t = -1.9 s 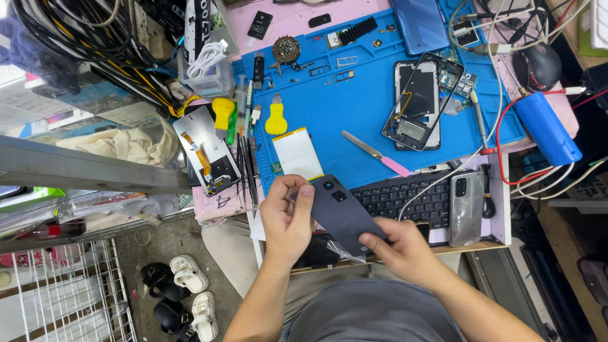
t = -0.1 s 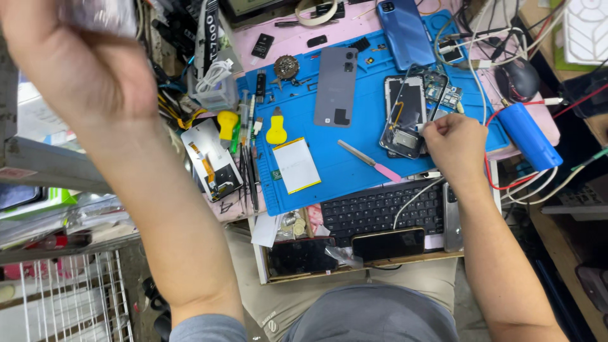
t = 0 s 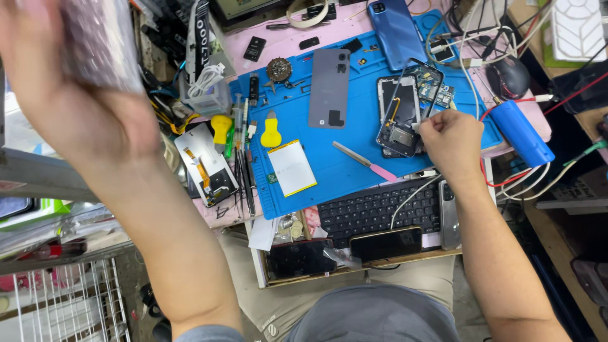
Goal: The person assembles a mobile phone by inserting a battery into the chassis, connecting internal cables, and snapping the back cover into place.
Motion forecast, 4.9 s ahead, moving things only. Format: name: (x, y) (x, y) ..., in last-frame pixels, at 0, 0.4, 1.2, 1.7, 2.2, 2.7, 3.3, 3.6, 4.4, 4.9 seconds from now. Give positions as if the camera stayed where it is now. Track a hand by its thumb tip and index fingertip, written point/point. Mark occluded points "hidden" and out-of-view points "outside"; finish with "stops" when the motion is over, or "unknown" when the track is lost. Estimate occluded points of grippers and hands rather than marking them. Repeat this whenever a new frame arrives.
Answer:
black phone frame with flex cable: (409, 107) (391, 45) (397, 58) stops
bubble wrap sleeve: hidden (317, 167) (384, 186) (377, 214) (348, 186) (362, 185) (358, 244) (360, 253) stops
replacement phone screen: hidden (322, 165) (385, 185) (377, 214) (343, 188) (275, 163) (329, 174) (411, 179) (507, 163) (510, 151)
phone chassis: (398, 114) (398, 114) (398, 114) (398, 114) (398, 114) (398, 114) (398, 114) (398, 114) (403, 119) (395, 130)
right hand: (426, 120)/(429, 125) (417, 43)/(425, 43) (446, 188)/(358, 154) (366, 247)/(367, 169) (381, 214)/(355, 156) (361, 219)/(383, 160) (355, 263)/(382, 196) (392, 217)/(429, 169) (528, 210)/(462, 161) (518, 198)/(462, 155)

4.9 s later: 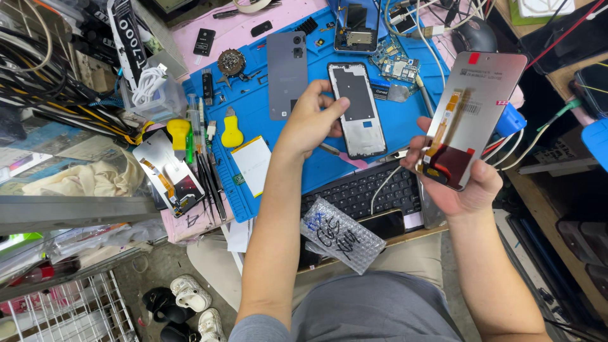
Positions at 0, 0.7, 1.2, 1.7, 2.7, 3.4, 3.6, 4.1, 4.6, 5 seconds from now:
replacement phone screen: (470, 119) (436, 139) (417, 153) (418, 161) (339, 160) (322, 173) (324, 177) (321, 179) (308, 169) (309, 167)
phone chassis: (356, 109) (309, 163) (287, 178) (289, 182) (310, 173) (310, 178) (314, 181) (314, 182) (304, 171) (306, 169)
left hand: (347, 100)/(339, 89) (305, 193)/(307, 123) (290, 218)/(260, 121) (301, 225)/(261, 128) (338, 202)/(298, 127) (320, 207)/(296, 125) (314, 215)/(301, 127) (277, 167)/(301, 145) (249, 152)/(279, 135) (258, 145)/(281, 131)
right hand: (480, 169)/(425, 129) (443, 197)/(392, 144) (401, 231)/(395, 151) (402, 231)/(399, 156) (360, 224)/(351, 160) (348, 236)/(335, 183) (341, 236)/(331, 191) (338, 227)/(343, 180) (360, 200)/(352, 185) (364, 193)/(354, 185)

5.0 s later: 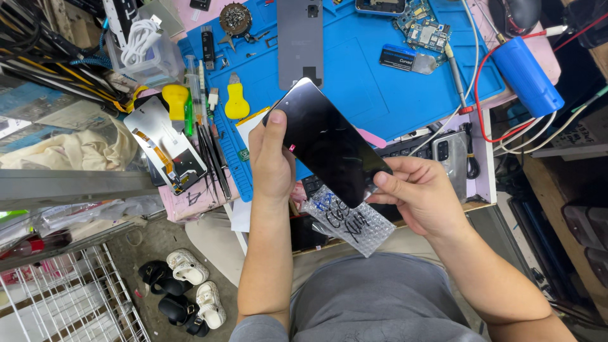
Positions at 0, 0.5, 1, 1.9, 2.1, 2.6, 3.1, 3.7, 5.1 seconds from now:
replacement phone screen: (328, 143) (327, 148) (337, 167) hidden hidden hidden hidden hidden hidden
phone chassis: (328, 144) (327, 150) (337, 167) (372, 186) (371, 169) (343, 151) (343, 163) stops
left hand: (274, 114)/(298, 99) (287, 117)/(307, 104) (313, 150)/(326, 136) (327, 181)/(354, 131) (338, 181)/(350, 133) (323, 177)/(319, 118) (334, 200)/(315, 112) (348, 204)/(329, 117) (348, 203)/(333, 118)
right hand: (386, 174)/(374, 164) (384, 177)/(373, 170) (379, 176)/(375, 169) (373, 187)/(351, 214) (376, 183)/(346, 205) (387, 190)/(369, 167) (369, 183)/(372, 158) (360, 177)/(356, 152) (361, 177)/(360, 164)

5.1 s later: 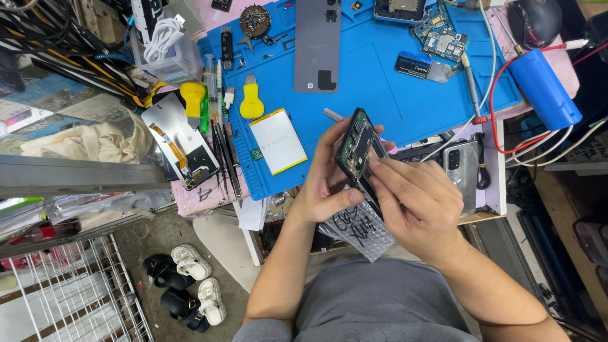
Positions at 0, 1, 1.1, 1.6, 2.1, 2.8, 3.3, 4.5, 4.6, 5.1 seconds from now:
left hand: (363, 201)/(351, 117) (369, 202)/(358, 122) (369, 203)/(359, 123) (367, 204)/(360, 124) (368, 204)/(359, 123) (367, 206)/(357, 124) (367, 203)/(357, 128) (357, 208)/(361, 137) (357, 210)/(367, 155) (335, 177)/(355, 125)
right hand: (376, 176)/(377, 162) (376, 180)/(376, 165) (375, 181)/(375, 166) (377, 180)/(377, 164) (376, 182)/(377, 166) (375, 181)/(375, 166) (370, 194)/(375, 165) (359, 211)/(368, 164) (360, 212)/(367, 165) (389, 174)/(391, 133)

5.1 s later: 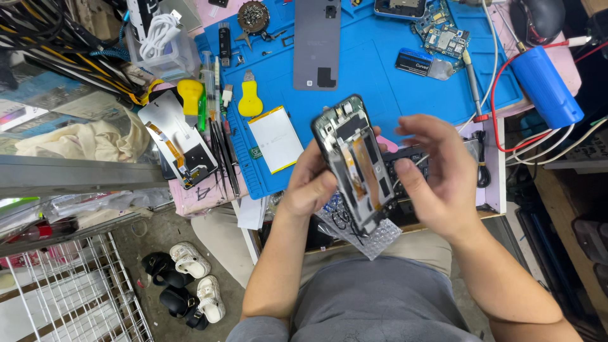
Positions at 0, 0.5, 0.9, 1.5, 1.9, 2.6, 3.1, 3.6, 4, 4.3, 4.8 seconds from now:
phone chassis: (354, 164) (352, 140) (355, 136) (346, 159) (373, 157) (380, 176) (381, 165) (361, 163) (365, 158) (365, 147) (362, 139)
white battery with yellow edges: (276, 140) (276, 140) (276, 140) (276, 140) (276, 140) (276, 140) (276, 140) (274, 136) (249, 136) (327, 157) (360, 165)
left hand: (334, 178)/(354, 123) (342, 150)/(339, 120) (348, 161)/(335, 120) (333, 150)/(335, 147) (356, 159)/(352, 141) (388, 203)/(373, 122) (332, 156)/(305, 113) (296, 146)/(248, 126) (246, 150)/(238, 152) (297, 162)/(298, 150) (335, 168)/(333, 157)
right hand: (389, 174)/(390, 132) (372, 187)/(362, 157) (370, 190)/(366, 165) (365, 212)/(361, 192) (375, 183)/(369, 160) (419, 202)/(359, 173) (413, 196)/(369, 152) (385, 169)/(381, 142) (389, 165)/(386, 139) (385, 164)/(390, 138) (389, 165)/(385, 139)

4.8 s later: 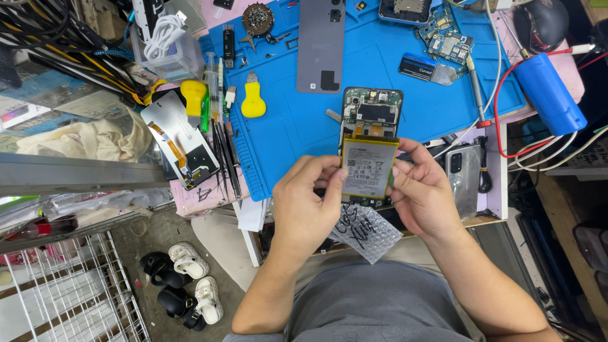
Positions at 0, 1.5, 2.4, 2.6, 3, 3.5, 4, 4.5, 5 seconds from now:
phone chassis: (369, 143) (378, 145) (371, 178) (369, 188) (374, 191) stops
white battery with yellow edges: (368, 168) (372, 164) (370, 196) (368, 205) stops
left hand: (342, 170)/(341, 159) (366, 197)/(349, 150) (354, 188)/(355, 175) (353, 185)/(358, 172) (359, 190)/(357, 183) (360, 187)/(356, 192) (359, 190)/(350, 195) (363, 193)/(354, 195) (360, 189)/(358, 187)
right hand: (395, 169)/(392, 143) (403, 169)/(403, 143) (388, 190)/(391, 167) (386, 196)/(387, 171) (386, 191)/(382, 177) (390, 190)/(387, 179) (391, 190)/(385, 176) (399, 183)/(394, 171) (397, 181)/(390, 166)

